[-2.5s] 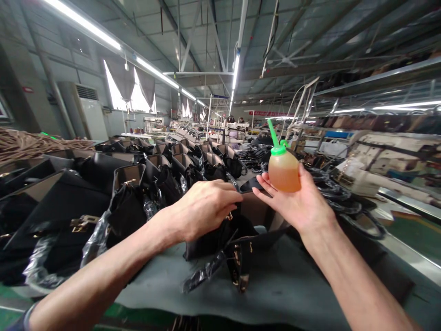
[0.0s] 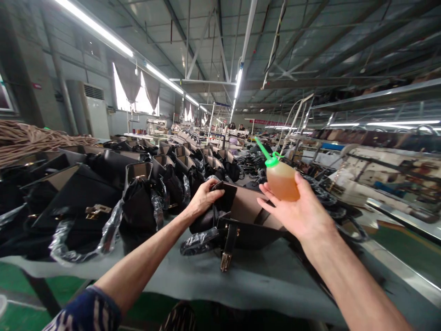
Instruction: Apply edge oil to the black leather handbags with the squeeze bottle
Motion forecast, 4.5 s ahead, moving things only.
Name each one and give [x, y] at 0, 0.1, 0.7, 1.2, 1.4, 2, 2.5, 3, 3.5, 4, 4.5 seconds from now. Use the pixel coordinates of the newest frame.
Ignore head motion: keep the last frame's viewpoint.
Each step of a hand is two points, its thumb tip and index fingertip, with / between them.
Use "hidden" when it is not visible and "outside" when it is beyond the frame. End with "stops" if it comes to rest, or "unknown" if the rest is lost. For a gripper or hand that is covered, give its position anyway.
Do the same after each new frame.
squeeze bottle with green nozzle: [282, 180] [287, 181] [341, 254] outside outside outside outside outside outside outside outside
black leather handbag with wrapped handles: [236, 224] [235, 224] [223, 277] [233, 305] [239, 313] [238, 314] stops
left hand: [225, 192]/[223, 191] [226, 188]/[224, 187] [261, 216]/[260, 217] [288, 277]/[277, 268] [295, 286]/[281, 276] [295, 288]/[280, 276] [296, 289]/[279, 276] [296, 291]/[281, 278] [293, 288]/[282, 278] [293, 285]/[280, 275] [292, 283]/[281, 275]
right hand: [293, 175]/[277, 176] [298, 176]/[279, 177] [350, 238]/[323, 230] outside outside outside outside outside outside outside outside

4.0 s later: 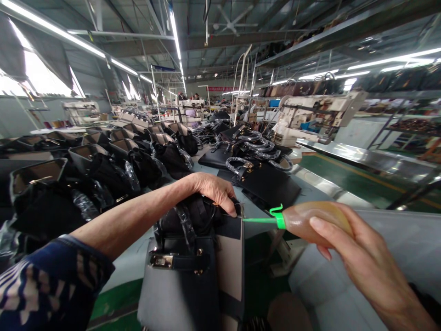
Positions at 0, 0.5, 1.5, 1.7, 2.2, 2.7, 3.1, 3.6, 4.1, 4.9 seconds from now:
squeeze bottle with green nozzle: [314, 222] [310, 223] [309, 221] [308, 221] [306, 230] [307, 239] [308, 248] [307, 263] [307, 274] [308, 289]
right hand: [311, 214]/[310, 214] [307, 216]/[307, 215] [307, 215]/[313, 216] [304, 215]/[310, 214] [305, 225]/[310, 220] [301, 235]/[306, 226] [304, 245]/[307, 234] [303, 260]/[307, 248] [301, 269]/[304, 257] [302, 283]/[301, 271]

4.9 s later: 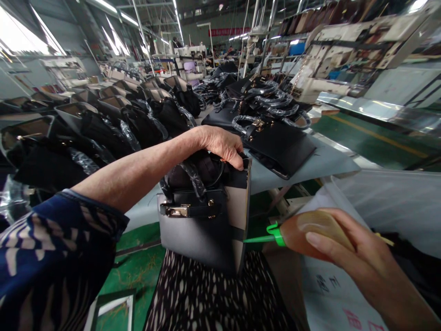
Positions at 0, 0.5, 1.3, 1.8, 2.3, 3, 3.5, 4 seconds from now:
squeeze bottle with green nozzle: [313, 234] [311, 214] [307, 187] [295, 183] [286, 170] [278, 163] [278, 168] [275, 169]
black leather handbag with wrapped handles: [205, 215] [205, 199] [193, 144] [193, 145] [184, 156] [182, 162] stops
left hand: [241, 169]/[231, 167] [249, 161]/[243, 158] [230, 84]/[226, 87] [228, 122]/[218, 123] [218, 134]/[211, 137] [218, 143]/[211, 140] [216, 143]/[209, 141] [214, 145]/[211, 141]

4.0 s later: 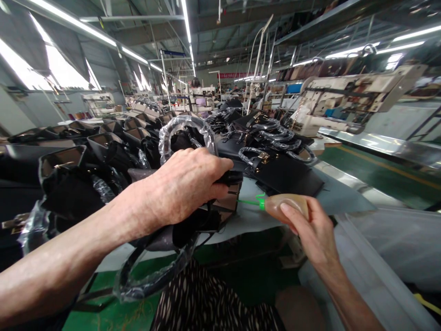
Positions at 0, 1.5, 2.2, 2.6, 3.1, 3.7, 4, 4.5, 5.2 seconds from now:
squeeze bottle with green nozzle: [284, 207] [279, 216] [281, 219] [279, 220] [280, 229] [282, 232] [284, 235] [286, 246] [287, 256]
black leather handbag with wrapped handles: [194, 202] [193, 226] [197, 228] [197, 228] stops
left hand: [226, 186]/[222, 180] [206, 238]/[223, 217] [201, 247]/[221, 217] [196, 245]/[220, 219] [197, 243]/[218, 217] [205, 245]/[218, 217] [207, 246]/[218, 218] [205, 251]/[222, 218] [204, 244]/[221, 215]
right hand: [284, 203]/[290, 202] [279, 211]/[283, 213] [283, 212]/[284, 214] [280, 214]/[282, 215] [281, 221]/[281, 222] [281, 225]/[283, 226] [281, 225]/[282, 227] [284, 236]/[281, 235] [285, 244]/[281, 245]

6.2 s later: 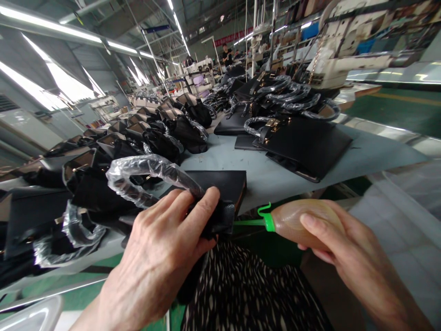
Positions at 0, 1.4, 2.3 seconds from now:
squeeze bottle with green nozzle: [303, 222] [304, 219] [293, 199]
right hand: [302, 207]/[298, 212] [304, 211]/[309, 210] [287, 196]/[306, 191]

